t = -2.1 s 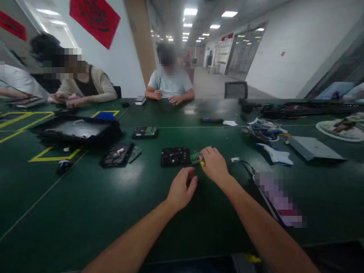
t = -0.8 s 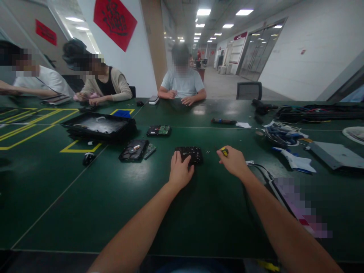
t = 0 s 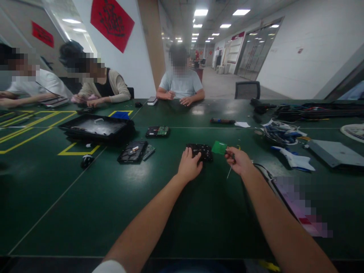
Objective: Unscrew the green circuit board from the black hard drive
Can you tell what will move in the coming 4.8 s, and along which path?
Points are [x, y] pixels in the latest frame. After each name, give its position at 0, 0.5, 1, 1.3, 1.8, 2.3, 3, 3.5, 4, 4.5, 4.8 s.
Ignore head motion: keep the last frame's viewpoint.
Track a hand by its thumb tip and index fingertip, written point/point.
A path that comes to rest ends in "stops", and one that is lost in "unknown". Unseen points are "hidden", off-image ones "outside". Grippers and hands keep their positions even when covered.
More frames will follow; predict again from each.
black hard drive: [200, 152] [193, 159] stops
green circuit board: [220, 148] [202, 158] [199, 160] [199, 159] [199, 160] [199, 157] stops
yellow and black screwdriver: [233, 161] [218, 164] [215, 165] [214, 165] [222, 155] [214, 153] [217, 154] stops
left hand: [202, 162]/[201, 153] [190, 169]/[192, 163] [194, 169]/[192, 157] [196, 171]/[198, 161] [197, 171]/[198, 160] [212, 175]/[208, 165] [208, 171]/[209, 161] stops
right hand: [225, 150]/[228, 149] [207, 157]/[208, 151] [204, 158]/[205, 153] [203, 159]/[204, 150] [219, 152]/[218, 148] [212, 155]/[212, 148] [214, 153]/[212, 151] stops

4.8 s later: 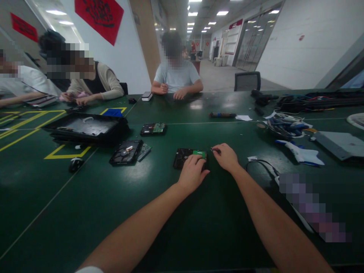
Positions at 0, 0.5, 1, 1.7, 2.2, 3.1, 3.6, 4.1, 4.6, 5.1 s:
yellow and black screwdriver: [218, 151] hidden hidden hidden hidden [231, 167] [221, 172] stops
left hand: [208, 169]/[207, 162] [208, 169]/[208, 162] [208, 169]/[207, 162] [208, 169]/[208, 162] [208, 169]/[207, 162] [192, 145]/[194, 146] [205, 160]/[204, 158] [204, 161]/[201, 160] [193, 153]/[195, 154] [192, 162]/[193, 164]
right hand: [215, 150]/[213, 149] [212, 148]/[212, 150] [214, 148]/[214, 150] [216, 146]/[216, 147] [215, 148]/[214, 148] [215, 147]/[217, 148] [203, 158]/[205, 155] [203, 159]/[205, 157] [208, 153]/[208, 151] [205, 156]/[204, 152]

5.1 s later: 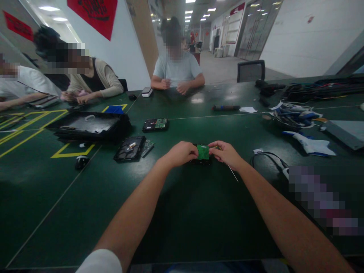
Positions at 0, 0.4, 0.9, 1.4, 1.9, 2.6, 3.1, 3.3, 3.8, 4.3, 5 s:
left hand: [196, 156]/[197, 158] [196, 157]/[197, 158] [196, 157]/[197, 158] [197, 155]/[197, 157] [197, 156]/[197, 158] [197, 155]/[196, 157] [197, 156]/[196, 158] [197, 156]/[196, 158] [197, 155]/[196, 157] [199, 156]/[198, 153] [197, 156]/[200, 149]

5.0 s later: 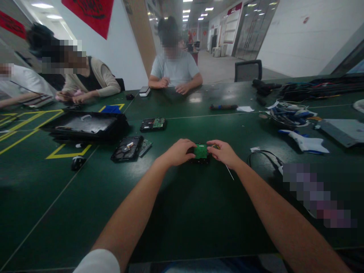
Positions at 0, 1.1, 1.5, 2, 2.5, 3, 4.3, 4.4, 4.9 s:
black hard drive: [195, 156] [195, 154] [197, 160] [196, 155] [197, 154] stops
green circuit board: [201, 152] [200, 151] [201, 159] [200, 158] [197, 159] [201, 158] [199, 156] [200, 156] [195, 156]
yellow and black screwdriver: [225, 164] [225, 164] [227, 163] [227, 161] [227, 163] [224, 160] [222, 157] [222, 157] [221, 154]
left hand: [195, 155]/[197, 148] [193, 168]/[193, 140] [189, 172]/[199, 144] [183, 158]/[184, 142] [193, 147]/[189, 138] [211, 168]/[195, 140] [205, 167]/[198, 144] [206, 167]/[199, 144] [202, 165]/[183, 145]
right hand: [207, 148]/[206, 143] [208, 147]/[207, 141] [210, 145]/[208, 142] [208, 147]/[208, 149] [207, 148]/[207, 152] [216, 146]/[210, 141] [215, 143]/[214, 139] [216, 143]/[214, 139] [215, 140]/[215, 138]

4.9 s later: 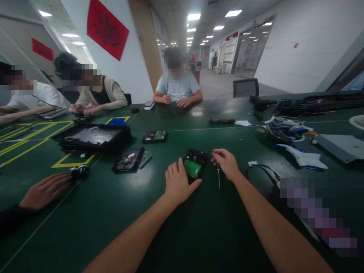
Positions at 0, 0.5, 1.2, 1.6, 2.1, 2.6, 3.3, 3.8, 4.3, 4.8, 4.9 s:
black hard drive: [195, 164] [195, 163] [198, 166] [199, 167] [201, 167] [201, 167] [205, 171] stops
green circuit board: [192, 168] [190, 168] [190, 169] [192, 169] [193, 168] [192, 169] [199, 172] [200, 172] [201, 173] stops
yellow and black screwdriver: [218, 168] [220, 162] [223, 147] [223, 149] [224, 148] [220, 147] [218, 149] stops
left hand: [199, 178]/[181, 157] [192, 178]/[186, 159] [186, 182]/[190, 160] [193, 178]/[192, 157] [194, 172]/[192, 159] [195, 176]/[193, 160] [203, 182]/[200, 163] stops
right hand: [212, 153]/[213, 151] [216, 150]/[220, 145] [220, 149]/[223, 138] [219, 149]/[224, 137] [219, 150]/[224, 138] [216, 149]/[217, 136] [214, 151]/[219, 140] [215, 154]/[221, 139] stops

